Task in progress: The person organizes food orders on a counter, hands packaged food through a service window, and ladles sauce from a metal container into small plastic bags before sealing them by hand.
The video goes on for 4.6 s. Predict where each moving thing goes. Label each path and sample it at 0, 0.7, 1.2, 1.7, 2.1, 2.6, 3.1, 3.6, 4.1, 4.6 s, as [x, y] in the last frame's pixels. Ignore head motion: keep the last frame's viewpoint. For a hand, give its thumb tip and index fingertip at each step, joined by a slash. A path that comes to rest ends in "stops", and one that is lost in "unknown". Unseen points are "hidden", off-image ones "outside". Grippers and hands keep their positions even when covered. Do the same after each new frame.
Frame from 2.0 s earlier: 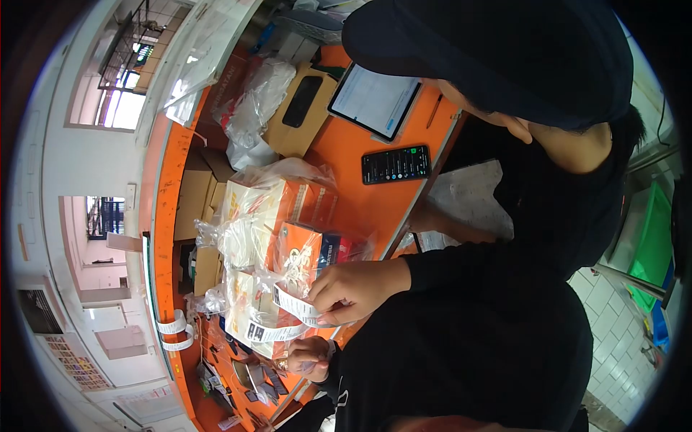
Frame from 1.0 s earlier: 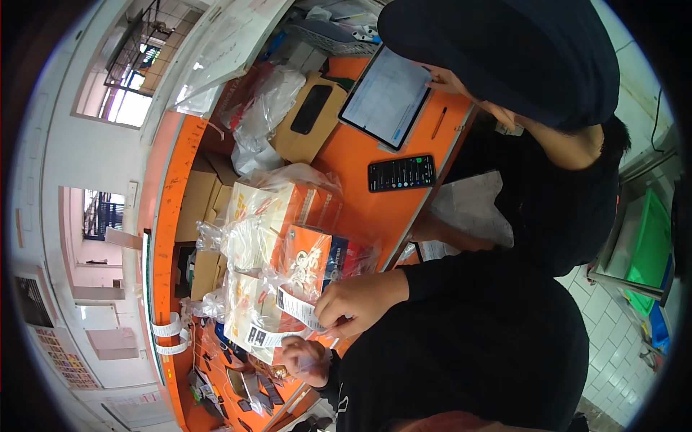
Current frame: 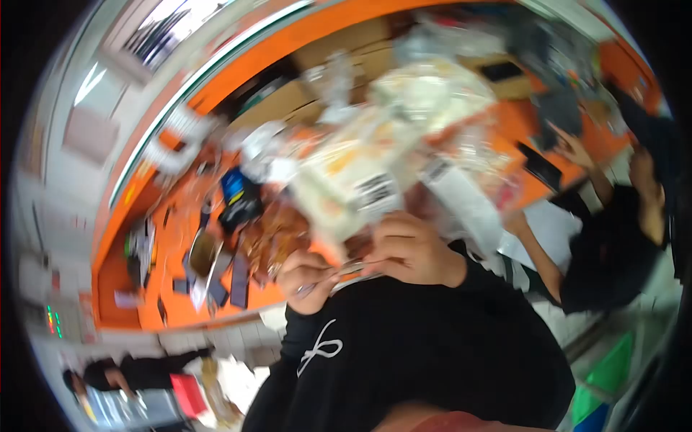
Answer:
bunch of small clear zip bags: [308, 288] [224, 332] [204, 309] [206, 316] [218, 308] [222, 313] [226, 308] [207, 310] [229, 310] [229, 320]
small clear zip bag: [348, 270] [236, 262] [205, 304] [206, 271] [223, 297] [226, 310] [224, 298] [216, 305] [233, 296] [225, 314]
left hand: [343, 275]/[330, 276] [224, 330]/[220, 317] [215, 308]/[199, 289] [199, 311]/[199, 293] [230, 301]/[225, 300] [240, 317]/[234, 309] [237, 306]/[235, 306] [220, 311]/[214, 305] [248, 314]/[230, 280] [241, 319]/[227, 297]
right hand: [369, 275]/[377, 263] [239, 254]/[240, 251] [208, 308]/[206, 300] [217, 284]/[215, 282] [229, 310]/[223, 302] [233, 319]/[225, 309] [223, 319]/[215, 314] [228, 337]/[227, 333] [247, 317]/[238, 310] [237, 313]/[221, 313]

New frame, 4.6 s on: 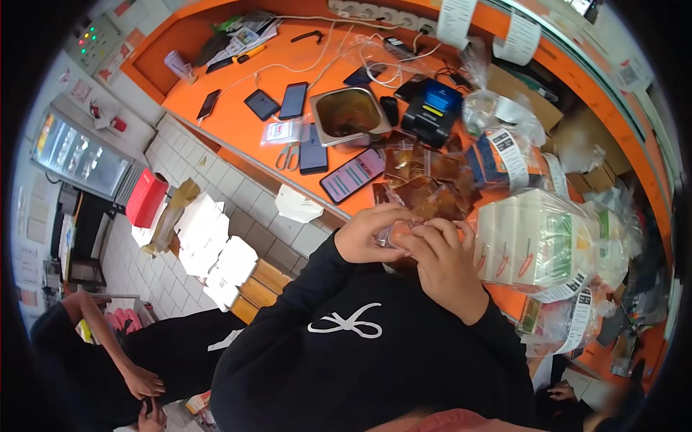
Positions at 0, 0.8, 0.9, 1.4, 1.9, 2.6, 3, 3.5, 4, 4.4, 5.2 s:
square metal sauce container: [348, 114] [342, 108] [343, 106] [337, 99] [331, 95] [327, 88] [327, 88] [321, 81] [315, 73] [313, 68] [299, 60]
black sauce ladle: [368, 132] [352, 122] [349, 115] [340, 116] [334, 117] [349, 113] [352, 129] [348, 119] [361, 133] [359, 151] [369, 137]
bunch of small clear zip bags: [384, 238] [305, 119] [306, 116] [300, 115] [302, 112] [302, 115] [304, 119] [302, 118] [303, 120] [303, 120] [285, 123]
small clear zip bag: [395, 231] [310, 99] [313, 96] [310, 97] [310, 96] [313, 97] [314, 102] [310, 102] [311, 106] [309, 106] [290, 108]
left hand: [402, 251]/[416, 217] [308, 95]/[321, 99] [311, 91]/[325, 95] [311, 97]/[325, 97] [311, 97]/[325, 96] [313, 99]/[327, 96] [315, 105]/[327, 100] [312, 105]/[324, 100] [309, 108]/[326, 103] [307, 110]/[323, 103] [282, 105]/[299, 101]
right hand: [424, 252]/[410, 236] [376, 121]/[376, 119] [374, 119]/[372, 117] [357, 144]/[353, 135] [353, 140]/[347, 132] [366, 139]/[361, 132] [372, 141]/[371, 143] [380, 137]/[374, 134] [379, 152]/[379, 150] [401, 173]/[394, 171] [410, 165]/[404, 163]

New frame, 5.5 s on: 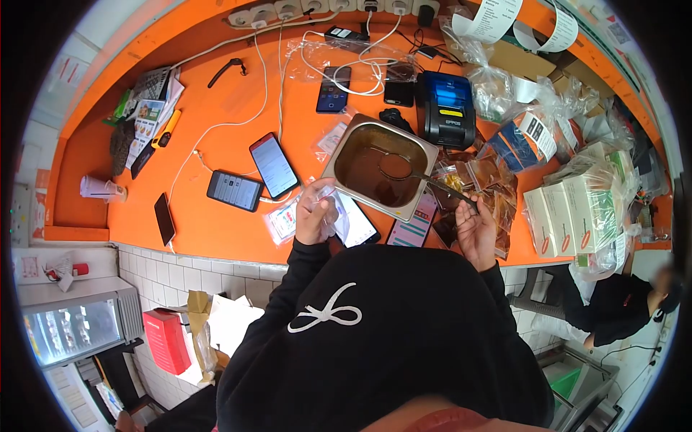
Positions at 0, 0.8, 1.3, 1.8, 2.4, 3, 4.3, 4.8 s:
black sauce ladle: [422, 178] [414, 182] [438, 152] [437, 133] [438, 134] [439, 145] [442, 138] [469, 177]
bunch of small clear zip bags: [328, 220] [304, 213] [336, 159] [361, 149] [360, 148] [354, 147] [357, 150] [326, 156]
small clear zip bag: [323, 197] [295, 200] [353, 150] [380, 142] [381, 143] [378, 141] [380, 144] [343, 150]
left hand: [320, 201]/[330, 180] [307, 217]/[286, 180] [362, 175]/[354, 131] [389, 166]/[385, 127] [391, 166]/[387, 123] [390, 164]/[378, 127] [393, 165]/[389, 122] [345, 158]/[339, 125]
right hand: [482, 200]/[475, 198] [468, 204]/[461, 202] [504, 180]/[497, 178] [517, 166]/[509, 160] [540, 168]/[527, 162] [559, 200]/[540, 186] [539, 175]/[527, 169] [495, 183]/[486, 180]

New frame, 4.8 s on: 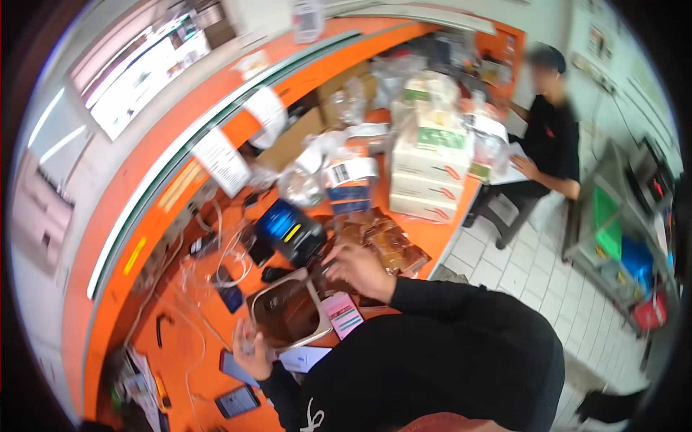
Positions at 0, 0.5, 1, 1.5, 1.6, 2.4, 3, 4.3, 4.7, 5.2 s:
bunch of small clear zip bags: [248, 343] [262, 367] [259, 378] [265, 383] [265, 383] [275, 383] [281, 383] [292, 385] [296, 388] [288, 399]
small clear zip bag: [252, 332] [268, 348] [269, 356] [282, 360] [282, 360] [288, 364] [297, 368] [304, 366] [305, 358] [303, 326]
left hand: [257, 335]/[237, 320] [268, 360]/[241, 330] [261, 361]/[259, 361] [272, 368]/[268, 370] [276, 368]/[270, 370] [285, 367]/[279, 367] [296, 365]/[290, 366] [302, 366]/[301, 362] [309, 365]/[301, 371] [312, 394]/[300, 395]
right hand: [337, 253]/[332, 258] [288, 351]/[279, 334] [289, 357]/[288, 351] [303, 355]/[306, 351] [304, 355]/[308, 352] [305, 362]/[306, 357] [309, 368]/[311, 361] [312, 363]/[313, 358] [313, 348]/[315, 348] [322, 316]/[323, 314]

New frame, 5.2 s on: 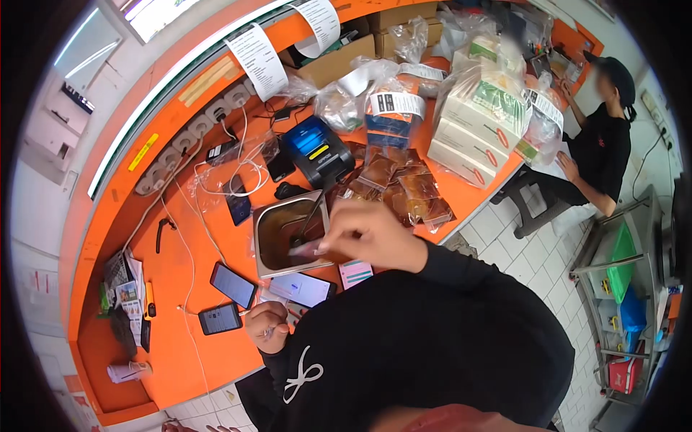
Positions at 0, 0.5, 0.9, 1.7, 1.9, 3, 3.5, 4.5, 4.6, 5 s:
bunch of small clear zip bags: [270, 329] [291, 276] [402, 209] [445, 135] [446, 134] [531, 151] [546, 180] [540, 188] [538, 189] [535, 139]
bagged orange food box with receipt: [541, 121] [541, 121] [541, 121] [516, 122] [523, 118] [533, 119] stops
left hand: [297, 329]/[284, 327] [299, 273]/[273, 252] [396, 204]/[380, 180] [451, 129]/[431, 117] [451, 125]/[432, 118] [526, 140]/[513, 140] [540, 168]/[529, 171] [532, 177]/[521, 179] [531, 178]/[519, 180] [533, 128]/[508, 114]
right hand: [331, 244]/[333, 243] [339, 271]/[327, 243] [432, 215]/[428, 183] [545, 113]/[537, 113] [551, 109]/[542, 113] [546, 82]/[530, 70] [499, 34]/[497, 29] [489, 50]/[490, 37] [485, 49]/[481, 37] [524, 34]/[512, 16]

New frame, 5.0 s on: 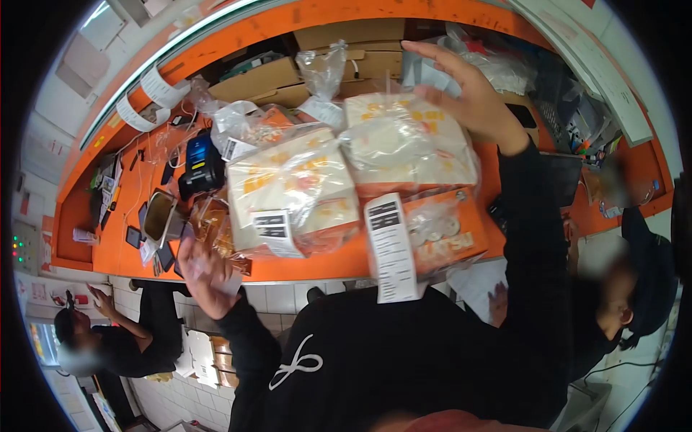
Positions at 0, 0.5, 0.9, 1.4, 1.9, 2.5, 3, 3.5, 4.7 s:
bunch of small clear zip bags: [222, 279] [174, 260] [153, 266] [147, 279] [150, 276] [146, 285] [155, 285] [147, 280] [145, 273]
small clear zip bag: hidden hidden hidden hidden [140, 252] [146, 260] [154, 277] [151, 277] [138, 264]
left hand: [208, 269]/[190, 238] [182, 261]/[170, 232] [153, 269]/[143, 240] [150, 277]/[138, 255] [148, 274]/[152, 267] [154, 285]/[154, 278] [166, 285]/[165, 282] [157, 287]/[155, 273] [138, 265]/[140, 253]
right hand: [420, 95]/[409, 52] [188, 293]/[175, 268] [161, 268]/[151, 253] [150, 278]/[143, 266] [154, 267]/[151, 261] [152, 288]/[150, 283] [150, 305]/[147, 300] [163, 317]/[164, 314] [162, 234]/[163, 209]

